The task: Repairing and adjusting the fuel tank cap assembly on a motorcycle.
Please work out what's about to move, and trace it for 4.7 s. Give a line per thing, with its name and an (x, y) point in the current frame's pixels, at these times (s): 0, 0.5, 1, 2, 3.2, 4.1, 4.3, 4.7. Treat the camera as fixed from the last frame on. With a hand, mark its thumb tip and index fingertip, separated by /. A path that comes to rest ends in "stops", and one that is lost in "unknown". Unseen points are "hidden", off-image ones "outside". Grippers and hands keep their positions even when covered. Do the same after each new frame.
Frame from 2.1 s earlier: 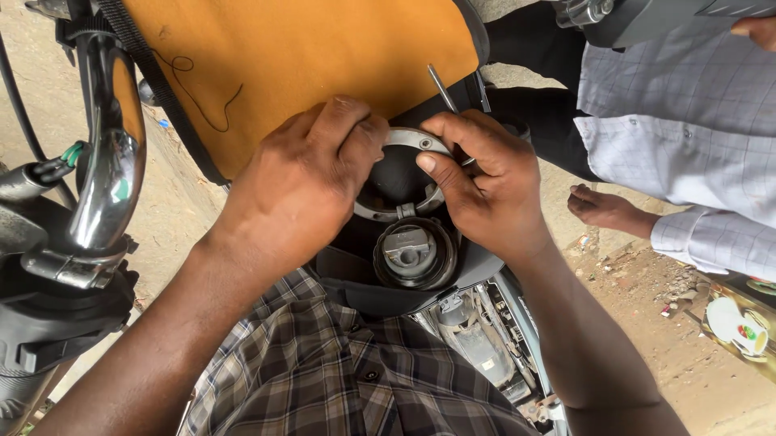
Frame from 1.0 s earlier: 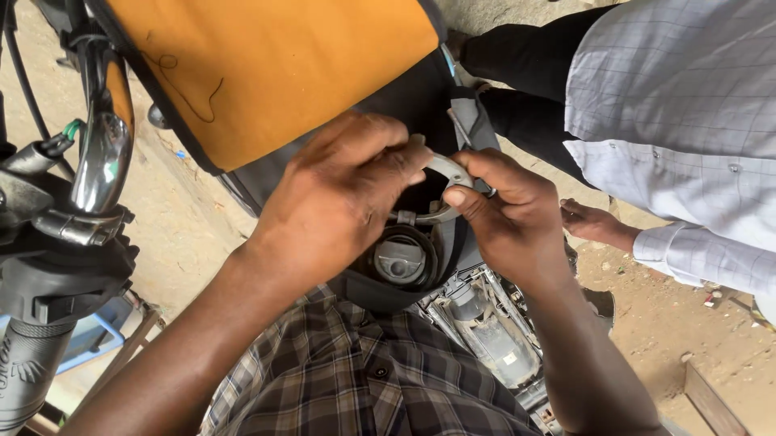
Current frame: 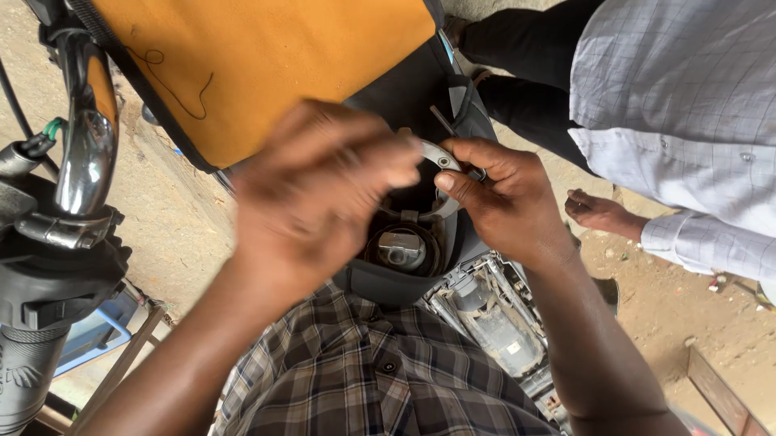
silver fuel cap assembly with hinged ring: (412, 211) (420, 218) (422, 216) (420, 214) (383, 177) (378, 181) (378, 184) (370, 194)
metal hex key: (445, 124) (472, 149) (471, 147) (468, 141) (396, 94) (382, 94) (386, 103) (379, 115)
left hand: (402, 161)/(412, 148) (329, 118)/(341, 111) (336, 124)/(341, 110) (334, 111)/(340, 106) (323, 241)/(330, 244) (312, 170)/(317, 135) (322, 167)/(316, 138) (292, 224)/(299, 209)
right hand: (437, 179)/(433, 160) (460, 218)/(460, 182) (461, 218)/(460, 183) (458, 211)/(458, 175) (409, 137)/(394, 116) (382, 141)/(374, 111) (381, 146)/(376, 116) (403, 197)/(373, 115)

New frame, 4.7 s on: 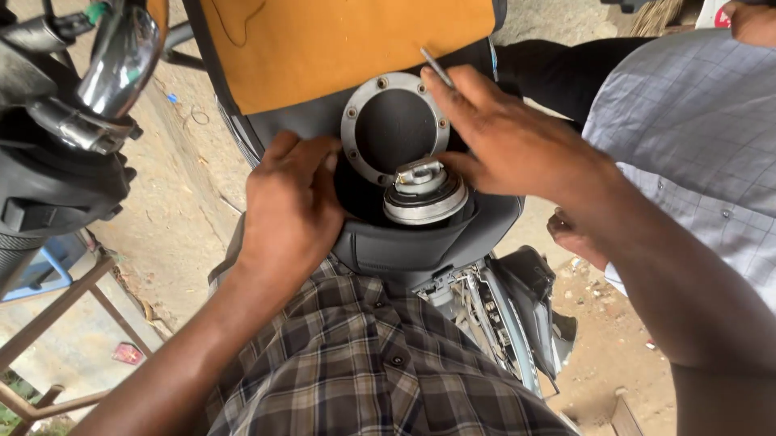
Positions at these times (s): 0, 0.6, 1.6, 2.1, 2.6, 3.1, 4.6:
silver fuel cap assembly with hinged ring: (406, 151) (406, 145) (408, 152) (400, 152) (394, 142) stops
metal hex key: (438, 69) (432, 72) (425, 83) hidden hidden hidden (415, 64)
left hand: (324, 161)/(335, 147) (379, 169)/(342, 81) (351, 134)/(344, 81) (386, 215)/(380, 144) (376, 162)/(356, 173) (365, 134)/(350, 156) (362, 187)/(338, 100)
right hand: (438, 162)/(432, 68) (446, 157)/(429, 74) (439, 156)/(408, 79) (443, 162)/(403, 76) (440, 164)/(407, 79) (433, 172)/(411, 80) (431, 186)/(405, 80)

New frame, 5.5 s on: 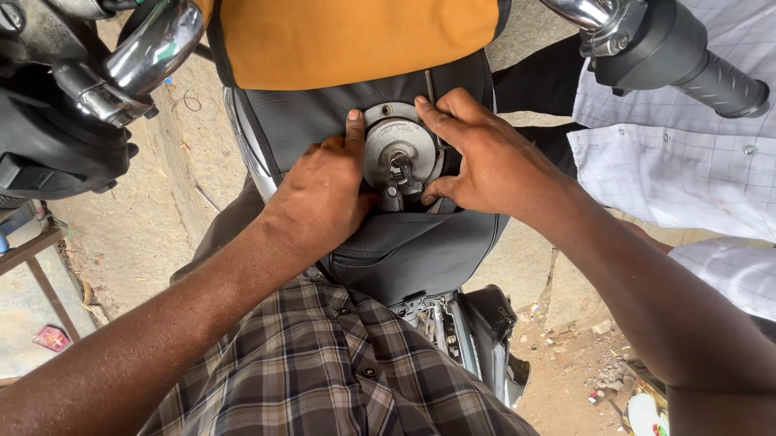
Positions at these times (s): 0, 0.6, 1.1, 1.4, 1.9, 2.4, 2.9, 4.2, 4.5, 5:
metal hex key: (430, 87) (418, 90) (420, 96) (421, 98) (423, 103) (424, 107) (420, 97) (427, 74) (459, 87) (514, 108)
left hand: (364, 197)/(347, 112) (361, 193)/(345, 111) (347, 181)/(346, 110) (361, 104)/(387, 74) (375, 123)/(412, 109) (385, 127)/(425, 85) (374, 125)/(412, 92) (361, 122)/(390, 106) (373, 121)/(389, 103) (354, 136)/(379, 109)
right hand: (428, 202)/(419, 101) (423, 200)/(412, 102) (425, 188)/(413, 108) (429, 190)/(418, 110) (427, 190)/(421, 118) (426, 192)/(418, 113) (428, 192)/(416, 111) (467, 73)/(446, 85) (455, 140)/(441, 157) (455, 158)/(432, 161)

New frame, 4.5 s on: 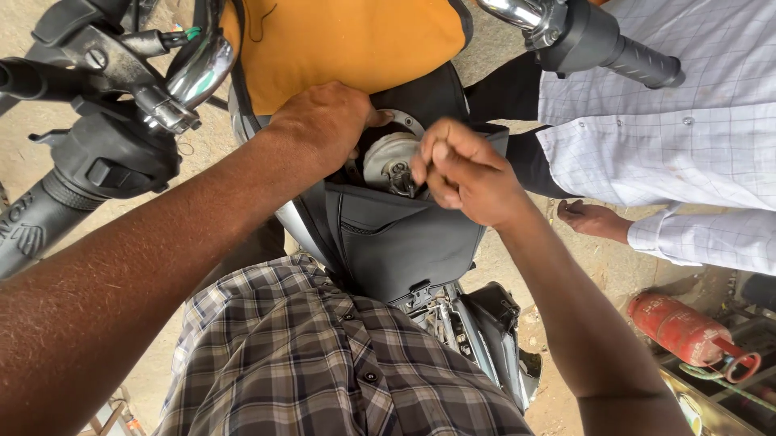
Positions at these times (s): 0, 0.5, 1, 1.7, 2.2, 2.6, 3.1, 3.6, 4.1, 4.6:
silver fuel cap assembly with hinged ring: (392, 156) (396, 168) (390, 168) (387, 170) (393, 169) (395, 175) (390, 178) (391, 185) (386, 182) (402, 188)
metal hex key: (438, 101) (486, 113) (538, 125) (605, 171) (598, 169) stops
left hand: (369, 135)/(380, 120) (352, 150)/(372, 126) (366, 137)/(372, 120) (365, 133)/(377, 121) (352, 147)/(384, 122) (347, 164)/(348, 112) (350, 169)/(245, 118) (350, 172)/(251, 118) (345, 174)/(257, 118) (384, 162)/(377, 144)
right hand: (441, 142)/(431, 158) (444, 154)/(424, 159) (548, 163)/(551, 146) (613, 178)/(619, 175) (455, 146)/(491, 111) (411, 153)/(460, 81) (418, 158)/(458, 90) (413, 161)/(469, 98) (408, 155)/(455, 85) (416, 154)/(456, 84)

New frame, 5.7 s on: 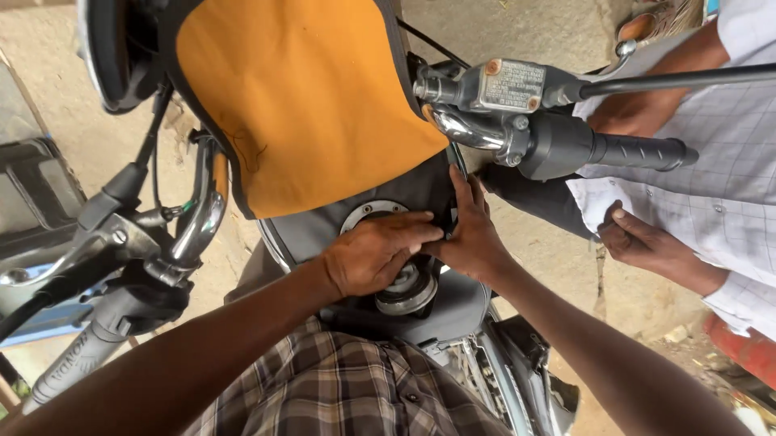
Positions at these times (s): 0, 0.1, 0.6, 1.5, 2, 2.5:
left hand: (414, 249)/(437, 230) (415, 252)/(438, 232) (413, 254)/(433, 236) (405, 257)/(426, 242) (388, 257)/(415, 237) (394, 244)/(408, 237)
right hand: (419, 248)/(458, 163) (421, 246)/(459, 162) (433, 243)/(463, 160) (385, 209)/(420, 141) (420, 219)/(442, 172) (622, 263)/(625, 244)

